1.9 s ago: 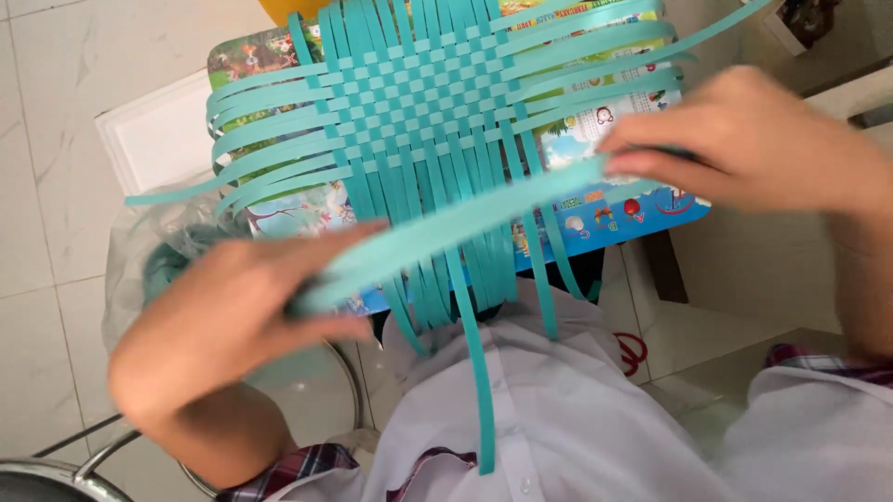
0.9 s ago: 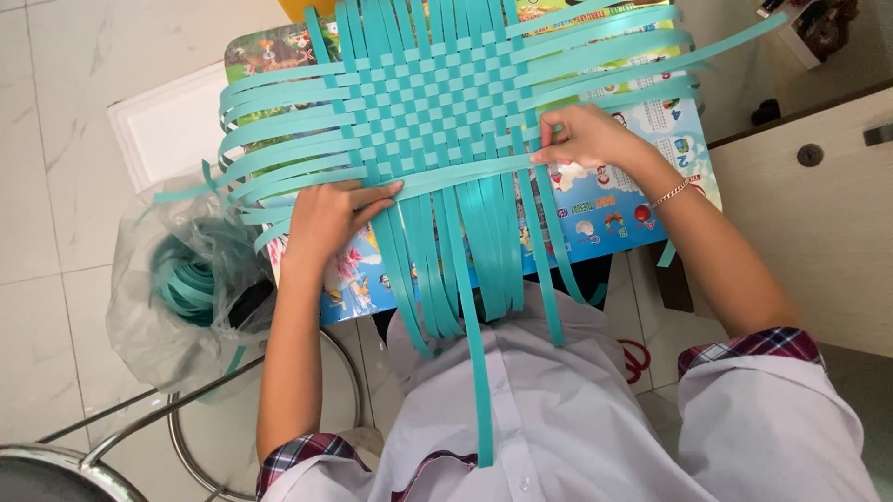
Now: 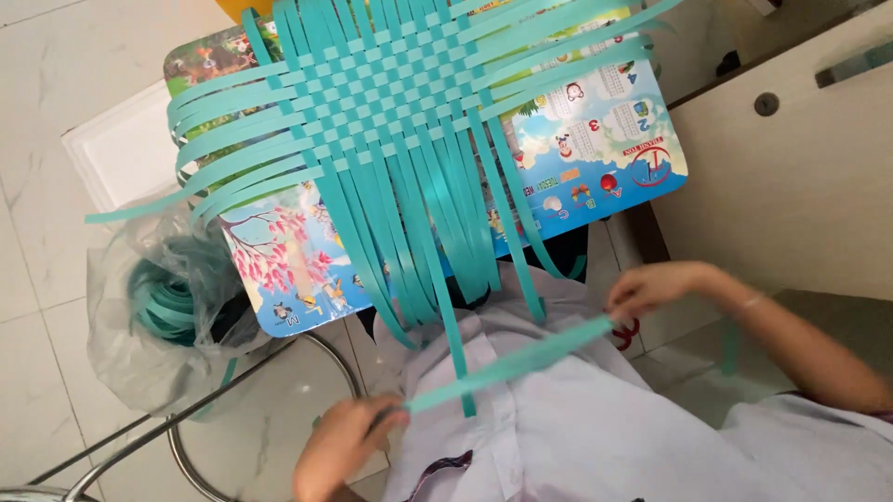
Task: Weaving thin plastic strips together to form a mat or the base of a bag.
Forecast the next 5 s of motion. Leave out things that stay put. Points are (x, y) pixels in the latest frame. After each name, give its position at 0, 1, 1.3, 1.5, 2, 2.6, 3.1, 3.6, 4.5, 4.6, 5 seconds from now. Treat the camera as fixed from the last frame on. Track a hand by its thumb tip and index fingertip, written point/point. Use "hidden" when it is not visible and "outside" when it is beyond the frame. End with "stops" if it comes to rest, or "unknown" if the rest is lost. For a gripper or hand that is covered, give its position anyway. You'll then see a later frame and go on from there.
bunch of loose teal plastic strips: (513, 365) (503, 324) (472, 324) (477, 324) (497, 331) (484, 334) stops
left hand: (400, 413)/(403, 419) (404, 363)/(411, 373) (348, 378)/(350, 377) (369, 380)/(373, 377) (390, 372)/(389, 371) (354, 159)/(348, 124) (370, 95)/(340, 48) (398, 160)/(401, 114) (311, 186)/(320, 123) (313, 192)/(316, 141) (305, 177)/(313, 152)
right hand: (608, 313)/(627, 319) (597, 302)/(610, 311) (563, 305)/(565, 309) (576, 303)/(572, 308) (601, 291)/(591, 295) (501, 73)/(487, 55) (434, 45)/(433, 6) (457, 131)/(432, 90) (455, 132)/(439, 107) (456, 130)/(440, 107) (456, 123)/(446, 108)

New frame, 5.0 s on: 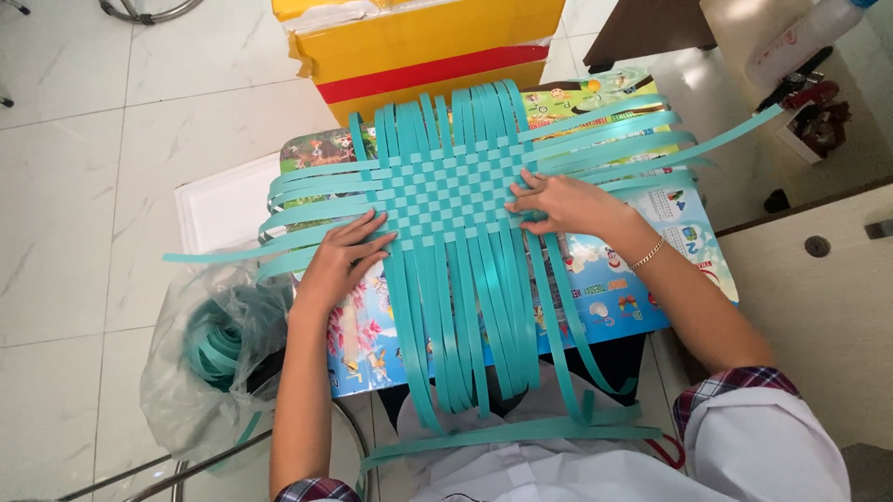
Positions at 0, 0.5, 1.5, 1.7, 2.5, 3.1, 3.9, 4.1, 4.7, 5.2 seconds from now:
left hand: (386, 254)/(398, 235) (387, 248)/(395, 234) (517, 249)/(525, 211) (517, 250)/(534, 221) (511, 246)/(517, 235) (526, 256)/(537, 242) (526, 248)/(523, 244) (527, 253)/(520, 246) (530, 256)/(534, 241) (511, 222)/(510, 192)
right hand: (522, 228)/(514, 214) (517, 224)/(511, 214) (553, 231)/(558, 231) (544, 231)/(547, 231) (523, 143)/(520, 134) (525, 151)/(513, 132) (527, 149)/(515, 116) (528, 150)/(510, 119) (530, 148)/(511, 123) (522, 178)/(514, 142)

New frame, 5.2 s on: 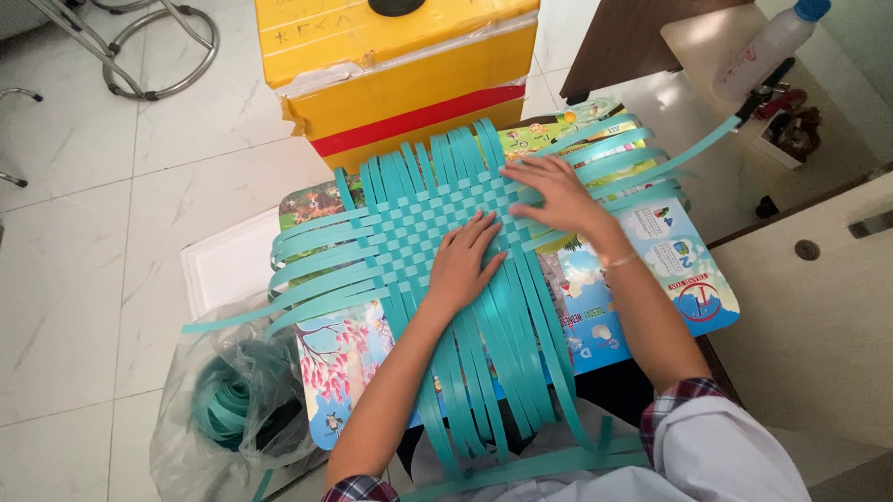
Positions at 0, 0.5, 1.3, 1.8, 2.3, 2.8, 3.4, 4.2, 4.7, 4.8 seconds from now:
left hand: (504, 253)/(500, 224) (492, 257)/(487, 223) (475, 236)/(463, 196) (468, 238)/(450, 204) stops
right hand: (510, 210)/(498, 178) (525, 248)/(505, 221) (514, 229)/(502, 196) stops

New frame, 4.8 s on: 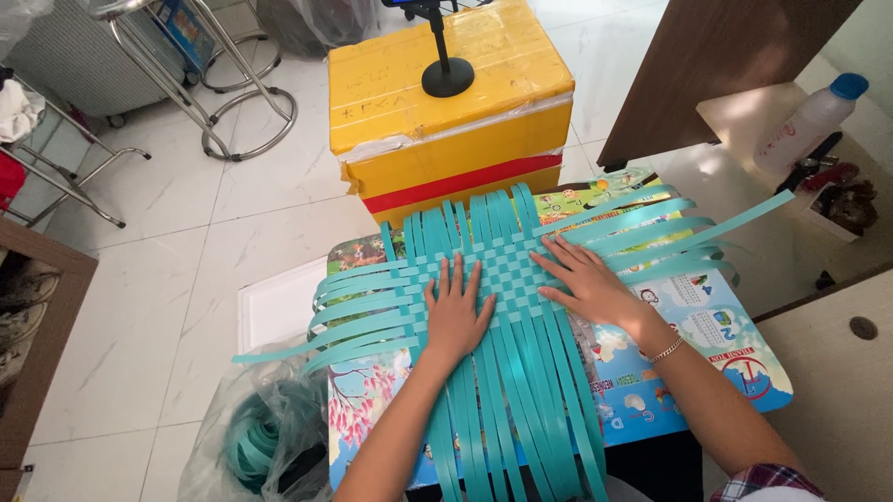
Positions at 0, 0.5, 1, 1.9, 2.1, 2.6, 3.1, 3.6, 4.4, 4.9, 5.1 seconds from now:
left hand: (494, 294)/(479, 262) (493, 294)/(478, 261) (493, 294)/(479, 262) (391, 279)/(399, 265) (368, 283)/(374, 268) (357, 282)/(363, 266) (369, 294)/(369, 287) (368, 297)/(363, 290) (356, 297)/(344, 295) (364, 309)/(350, 301) (348, 305)/(338, 301)
right hand: (538, 290)/(531, 257) (538, 290)/(529, 257) (537, 290)/(527, 257) (534, 291)/(526, 259) (535, 289)/(529, 258) (534, 291)/(525, 261) (461, 284)/(461, 270) (383, 281)/(371, 279) (373, 305)/(370, 301) (380, 305)/(376, 299) (383, 300)/(380, 298)

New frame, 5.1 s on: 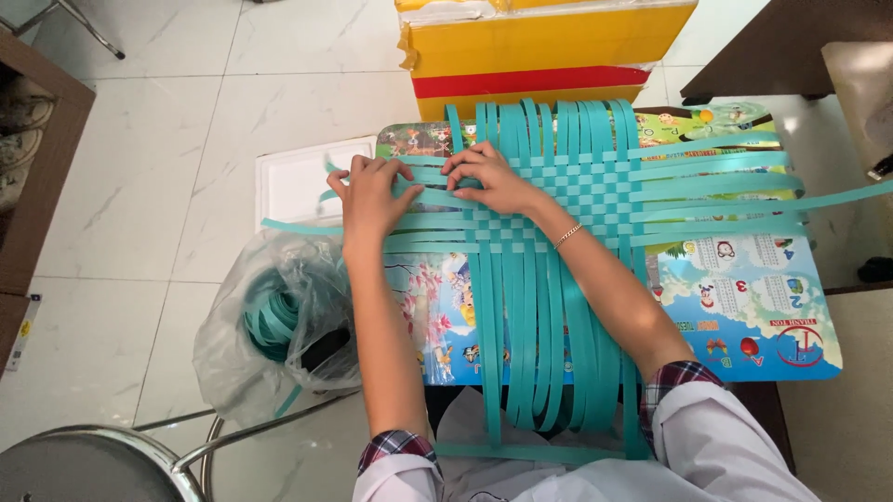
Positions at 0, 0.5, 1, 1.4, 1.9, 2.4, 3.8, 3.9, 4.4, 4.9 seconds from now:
left hand: (419, 192)/(409, 185) (355, 170)/(355, 162) (358, 138)/(306, 130) (452, 157)/(438, 163) (466, 176)/(459, 176) (468, 190)/(455, 186) (460, 186)/(453, 189) (456, 183)/(448, 186) (451, 160)/(441, 161) (463, 186)/(454, 186)
right hand: (453, 195)/(450, 191) (459, 182)/(459, 186) (463, 181)/(462, 185) (477, 161)/(466, 159) (519, 183)/(500, 179) (503, 192)/(478, 185) (512, 145)/(520, 135) (516, 140)/(528, 134) (496, 137)/(487, 130) (504, 196)/(491, 185)

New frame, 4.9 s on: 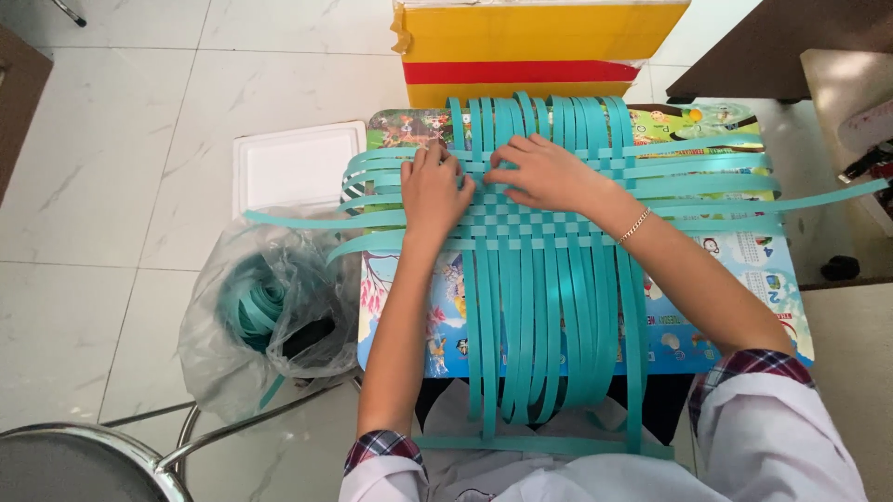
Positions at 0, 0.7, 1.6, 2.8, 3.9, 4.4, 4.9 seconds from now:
woven teal plastic strip mat: (544, 198) (545, 202) (547, 205) (570, 195) (574, 186) stops
left hand: (463, 179)/(454, 178) (469, 185)/(461, 186) (462, 201)/(444, 208) (473, 192)/(468, 212) (484, 171)/(485, 174) (490, 175)/(485, 179) (517, 176)/(501, 174)
right hand: (506, 190)/(493, 178) (501, 204)/(496, 181) (515, 325)/(496, 309) (443, 239)/(459, 218) (476, 206)/(462, 202) (472, 209)/(466, 224) (485, 207)/(474, 196)

